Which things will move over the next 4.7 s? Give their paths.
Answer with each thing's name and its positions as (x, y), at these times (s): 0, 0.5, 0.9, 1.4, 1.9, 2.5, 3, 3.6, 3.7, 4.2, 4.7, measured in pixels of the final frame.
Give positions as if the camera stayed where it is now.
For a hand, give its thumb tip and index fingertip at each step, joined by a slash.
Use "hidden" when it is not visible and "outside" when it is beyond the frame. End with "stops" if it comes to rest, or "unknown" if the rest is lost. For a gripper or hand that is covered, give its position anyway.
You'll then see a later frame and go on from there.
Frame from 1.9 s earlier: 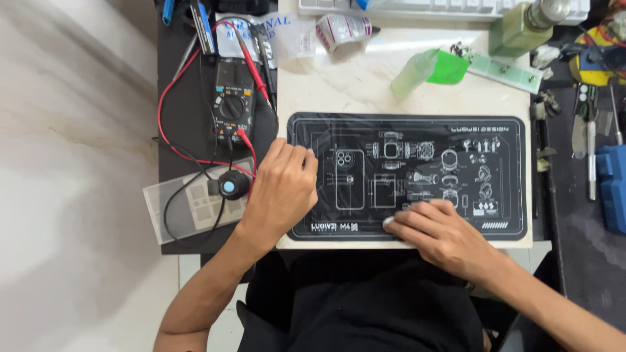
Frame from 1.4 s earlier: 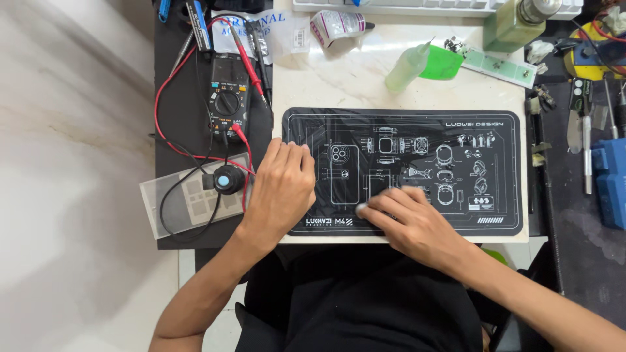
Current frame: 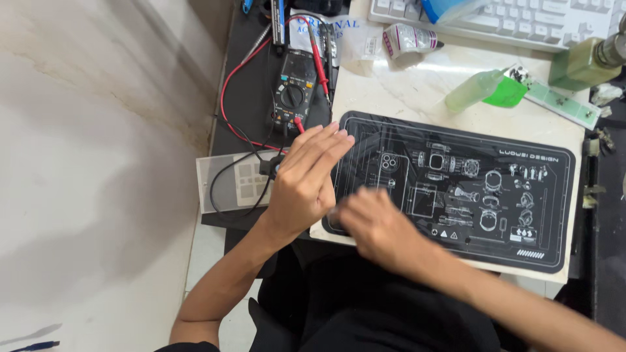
small white cleaning wad: (333, 213) (366, 224) (464, 156) (529, 158) (339, 213) (375, 178) (426, 196) (456, 174) (400, 158) (420, 129) (479, 131)
left hand: (321, 163)/(346, 136) (319, 164)/(344, 139) (339, 176)/(367, 154) (356, 186)/(385, 157) (325, 170)/(352, 146) (365, 172)/(383, 143) (371, 181)/(383, 150) (359, 177)/(382, 148) (356, 178)/(380, 151) stops
right hand: (351, 220)/(339, 210) (391, 234)/(375, 222) (467, 170)/(460, 166) (523, 167)/(523, 165) (346, 221)/(332, 206) (392, 202)/(382, 188) (449, 211)/(439, 201) (463, 182)/(461, 176) (414, 170)/(411, 161) (427, 140)/(425, 135) (478, 139)/(475, 136)

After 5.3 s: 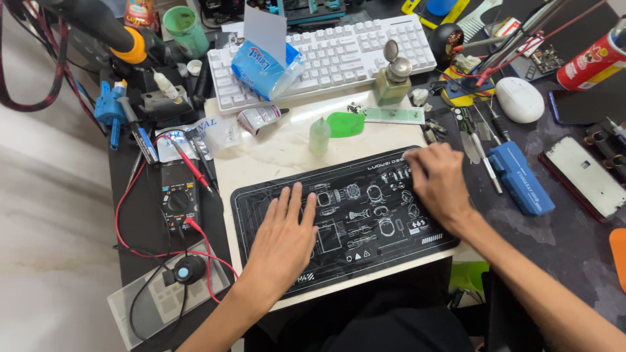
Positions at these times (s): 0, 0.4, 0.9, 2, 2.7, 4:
small white cleaning wad: (407, 154) (381, 185) (398, 213) (402, 147) (416, 167) (390, 222)
left hand: (315, 229)/(310, 195) (323, 227)/(328, 195) (324, 228)/(330, 194) (322, 231)/(328, 197) (324, 229)/(331, 194) (325, 222)/(331, 192)
right hand: (410, 160)/(409, 158) (391, 190)/(386, 184) (412, 220)/(403, 213) (405, 152)/(403, 150) (418, 177)/(414, 171) (404, 230)/(389, 224)

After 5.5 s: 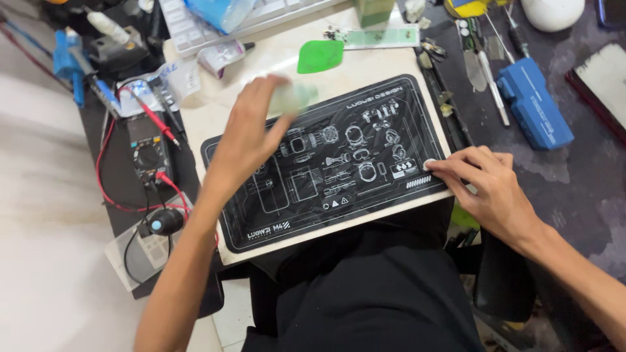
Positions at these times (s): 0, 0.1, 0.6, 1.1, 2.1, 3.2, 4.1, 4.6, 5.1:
small white cleaning wad: (429, 164) (428, 166) (426, 170) (352, 194) (364, 203) (342, 200) (318, 153) (385, 159) (297, 196)
translucent green squeeze bottle: (290, 99) (296, 142) (300, 197) (258, 165) (285, 171) (289, 177) (288, 147) (263, 86) (262, 82)
left hand: (290, 115)/(282, 87) (283, 155)/(289, 125) (272, 210)/(292, 177) (263, 181)/(252, 148) (286, 184)/(270, 156) (288, 190)/(273, 162) (287, 162)/(272, 133) (267, 90)/(250, 72) (272, 91)/(228, 51)
right hand: (439, 179)/(429, 167) (438, 179)/(430, 169) (432, 182)/(429, 173) (367, 198)/(356, 191) (377, 208)/(357, 195) (371, 214)/(346, 201) (335, 161)/(321, 158) (393, 167)/(382, 162) (319, 203)/(302, 195)

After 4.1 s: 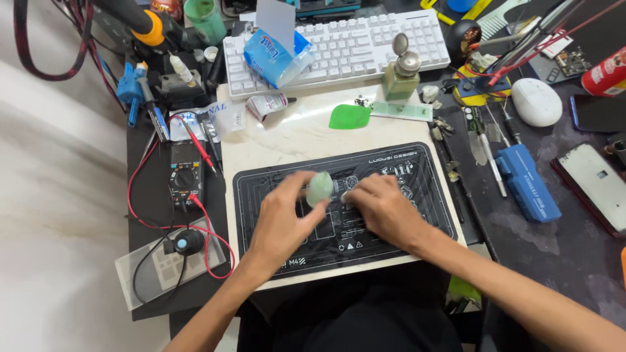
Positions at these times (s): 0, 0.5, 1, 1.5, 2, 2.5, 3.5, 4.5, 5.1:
small white cleaning wad: (345, 198) (405, 209) (323, 234) (425, 170) (441, 212) (420, 151) (301, 247) (284, 245) (425, 222)
translucent green squeeze bottle: (319, 189) (300, 135) (301, 132) (304, 123) stops
left hand: (324, 200)/(313, 174) (309, 139)/(297, 124) (314, 140)/(285, 105) (370, 224)/(365, 197) (372, 232)/(364, 205) (375, 235)/(365, 205) (282, 224)/(311, 180) (241, 228)/(268, 178) (353, 229)/(370, 200)
right hand: (360, 206)/(348, 202) (411, 217)/(402, 211) (342, 242)/(328, 233) (429, 179)/(425, 174) (450, 222)/(441, 212) (424, 159)/(422, 157) (321, 258)/(305, 247) (303, 253)/(288, 247) (427, 217)/(419, 220)

